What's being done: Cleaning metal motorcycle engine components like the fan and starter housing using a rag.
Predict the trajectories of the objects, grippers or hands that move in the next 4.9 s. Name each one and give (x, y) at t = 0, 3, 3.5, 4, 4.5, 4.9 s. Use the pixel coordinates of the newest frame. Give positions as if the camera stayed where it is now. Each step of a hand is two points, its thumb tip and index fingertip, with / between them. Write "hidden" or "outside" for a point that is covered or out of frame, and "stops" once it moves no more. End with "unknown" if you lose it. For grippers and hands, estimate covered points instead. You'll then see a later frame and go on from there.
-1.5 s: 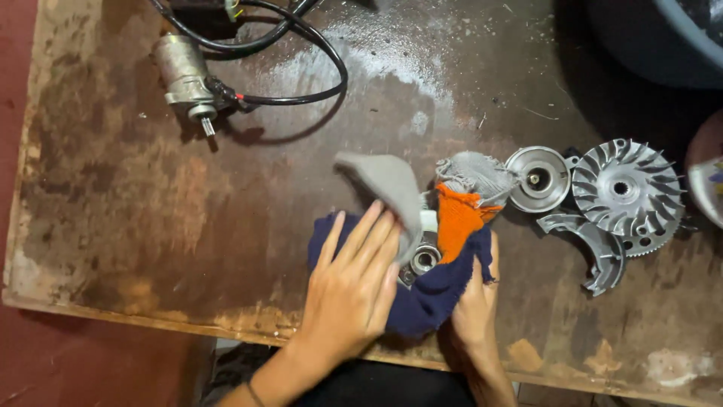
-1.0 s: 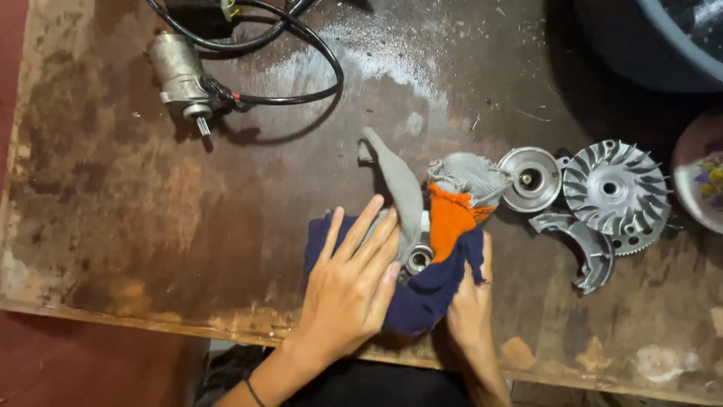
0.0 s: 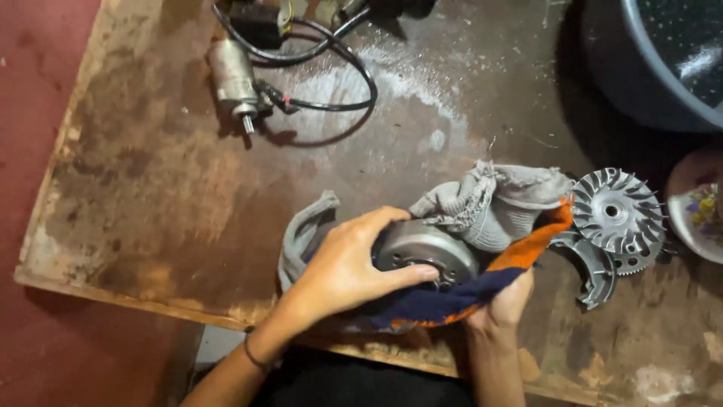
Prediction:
navy, orange and grey rag: (474, 266) (638, 298) (682, 327) (697, 337) (571, 298) (562, 299)
round metal flywheel rotor: (425, 262) (407, 229) stops
left hand: (424, 266)/(401, 206) (564, 217)/(635, 196) (683, 245)/outside (599, 264)/(665, 242) (405, 237)/(406, 177) (421, 281)/(388, 177)

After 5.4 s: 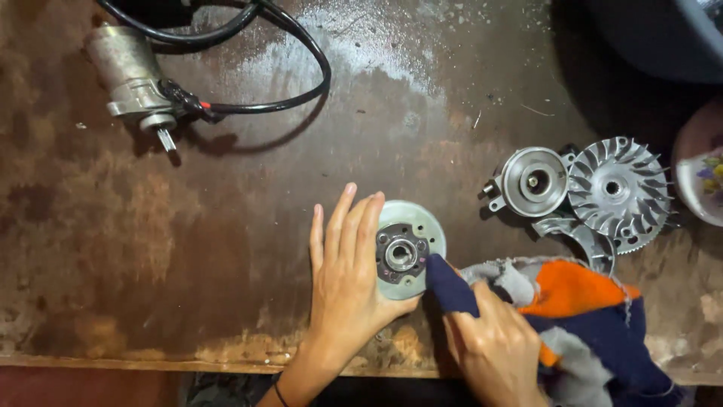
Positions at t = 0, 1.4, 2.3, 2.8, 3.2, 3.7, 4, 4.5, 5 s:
navy, orange and grey rag: (571, 317) (543, 310) (528, 310) (533, 300) (535, 296) (540, 289) (534, 293) (533, 307) (542, 301)
round metal flywheel rotor: (399, 251) (401, 243) (404, 246) (409, 245) (411, 246) stops
left hand: (418, 290)/(376, 196) (429, 285)/(371, 194) (406, 279)/(375, 198) (421, 271)/(380, 198) (424, 272)/(381, 197) (434, 279)/(378, 198) (426, 273)/(384, 199) (433, 277)/(386, 200) (433, 289)/(386, 201)
right hand: (447, 309)/(443, 270) (436, 300)/(432, 277) (426, 305)/(431, 296) (429, 300)/(439, 282) (434, 302)/(430, 276) (436, 295)/(439, 279) (426, 300)/(428, 281) (427, 316)/(431, 289) (444, 292)/(438, 253)

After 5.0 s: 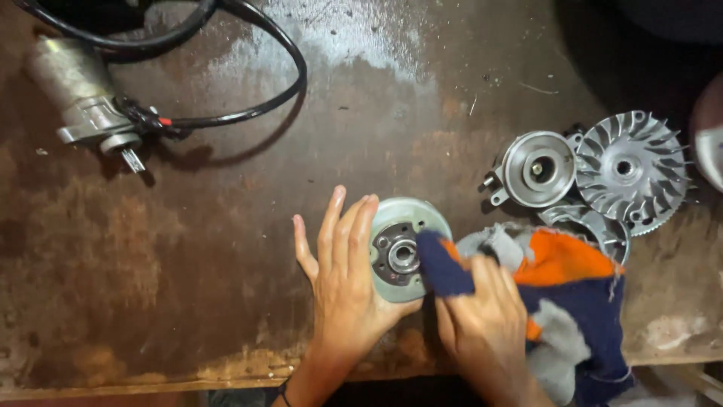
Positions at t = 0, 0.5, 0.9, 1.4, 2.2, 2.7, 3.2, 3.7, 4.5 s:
navy, orange and grey rag: (544, 296) (545, 307) (551, 307) (549, 313) (546, 311) (554, 307) (562, 310) (538, 321) (533, 316)
left hand: (427, 287)/(369, 200) (428, 282)/(363, 199) (420, 286)/(362, 198) (420, 288)/(361, 199) (430, 281)/(351, 211) (346, 303)/(429, 192) (371, 307)/(426, 200) (380, 299)/(409, 191) (394, 298)/(399, 194)
right hand: (440, 289)/(431, 249) (437, 311)/(428, 277) (450, 324)/(446, 297) (450, 312)/(442, 268) (456, 319)/(438, 283) (465, 311)/(460, 299) (466, 295)/(457, 256) (434, 333)/(415, 304) (433, 331)/(417, 293)

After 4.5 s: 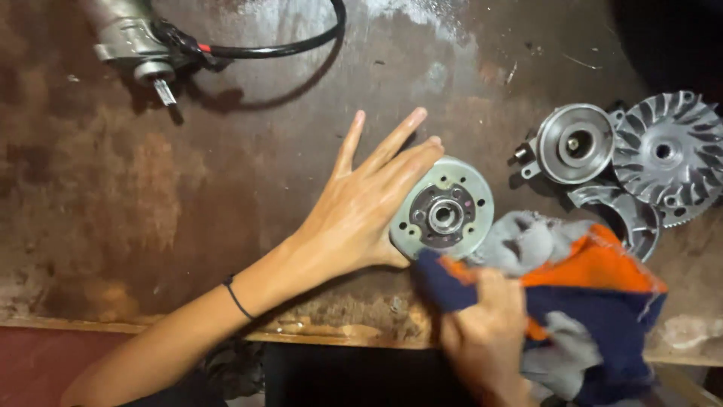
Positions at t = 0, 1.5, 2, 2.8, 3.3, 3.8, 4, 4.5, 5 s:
navy, orange and grey rag: (556, 294) (618, 250) (617, 236) (626, 261) (634, 255) (649, 246) (638, 246) (626, 243) (596, 232)
round metal flywheel rotor: (443, 211) (453, 210) (451, 220) (463, 222) (461, 225) (464, 225) (466, 225) (463, 224) (464, 218)
left hand: (417, 262)/(437, 151) (469, 257)/(447, 146) (454, 279)/(458, 147) (464, 283)/(417, 169) (479, 269)/(433, 162) (475, 268)/(435, 171) (484, 262)/(439, 169) (481, 270)/(430, 176) (474, 255)/(425, 173)
right hand: (450, 303)/(437, 264) (499, 224)/(510, 222) (525, 246)/(514, 228) (514, 239)/(512, 225) (504, 237)/(500, 218) (534, 240)/(525, 222) (505, 246)/(513, 236) (481, 251)/(505, 253) (479, 267)/(481, 257)

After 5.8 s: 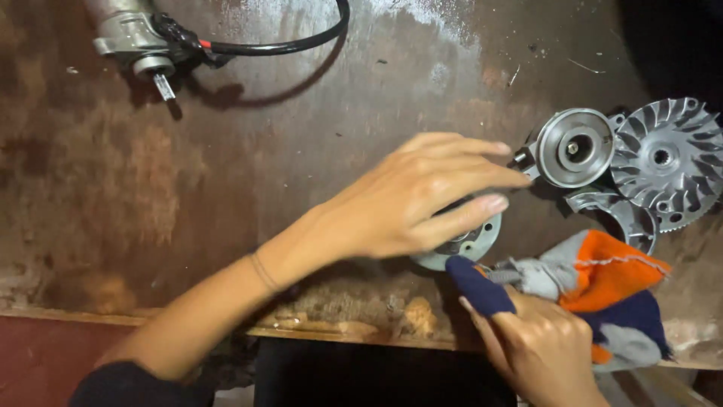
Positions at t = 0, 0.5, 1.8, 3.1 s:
left hand: (489, 200)/(506, 168) (515, 193)/(540, 185) (514, 205)/(531, 188) (516, 207)/(545, 148)
right hand: (468, 306)/(474, 276) (476, 289)/(492, 279) (472, 293)/(489, 294) (485, 273)/(504, 302)

